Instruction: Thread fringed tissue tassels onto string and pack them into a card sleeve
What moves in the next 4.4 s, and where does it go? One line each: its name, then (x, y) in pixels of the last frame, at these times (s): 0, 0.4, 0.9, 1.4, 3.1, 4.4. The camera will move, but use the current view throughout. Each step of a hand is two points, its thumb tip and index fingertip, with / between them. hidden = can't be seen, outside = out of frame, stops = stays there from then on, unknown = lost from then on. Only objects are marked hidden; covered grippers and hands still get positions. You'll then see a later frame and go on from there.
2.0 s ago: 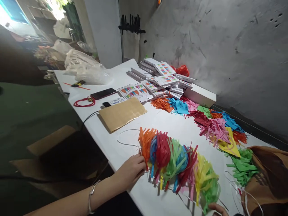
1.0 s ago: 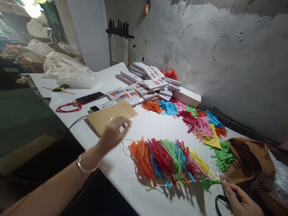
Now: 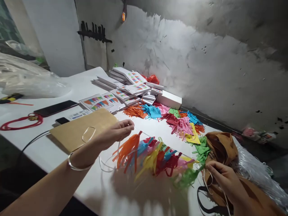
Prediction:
multicolored tissue tassel garland on white string: (158, 157) (162, 146) (151, 153) (158, 159) (137, 137) (149, 195)
left hand: (134, 128)/(131, 131) (153, 112)/(150, 116) (158, 171)/(162, 172) (180, 145)/(180, 145) (156, 120)/(153, 124) (162, 185)/(167, 146)

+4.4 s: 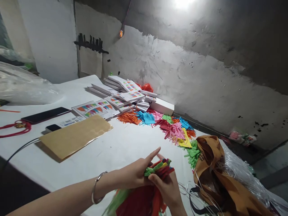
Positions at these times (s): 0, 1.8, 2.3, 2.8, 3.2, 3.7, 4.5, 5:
multicolored tissue tassel garland on white string: (143, 192) (145, 193) (145, 194) (144, 197) (144, 196) (137, 187) (124, 160) (133, 176)
right hand: (149, 174)/(150, 170) (150, 161)/(155, 171) (151, 161)/(155, 168) (149, 162)/(153, 167) (149, 162)/(152, 167) (160, 173)/(162, 158) (156, 186)/(153, 185) (155, 169)/(151, 171)

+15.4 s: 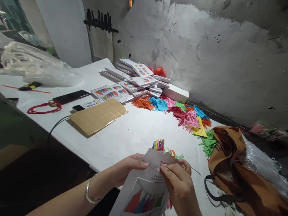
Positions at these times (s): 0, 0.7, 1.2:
printed white card sleeve: (146, 187) (143, 189) (144, 179)
left hand: (150, 166)/(158, 165) (149, 170)/(159, 165) (142, 154)/(147, 147)
right hand: (165, 171)/(160, 167) (164, 173)/(158, 171) (184, 173)/(180, 170)

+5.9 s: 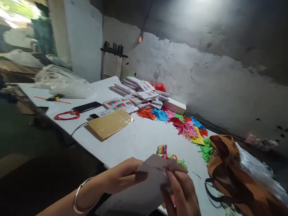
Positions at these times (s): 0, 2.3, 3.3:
printed white card sleeve: (142, 187) (169, 204) (174, 201)
left hand: (152, 176)/(151, 189) (157, 190)/(157, 185) (152, 196)/(157, 178)
right hand: (166, 185)/(165, 171) (184, 202)/(181, 198) unknown

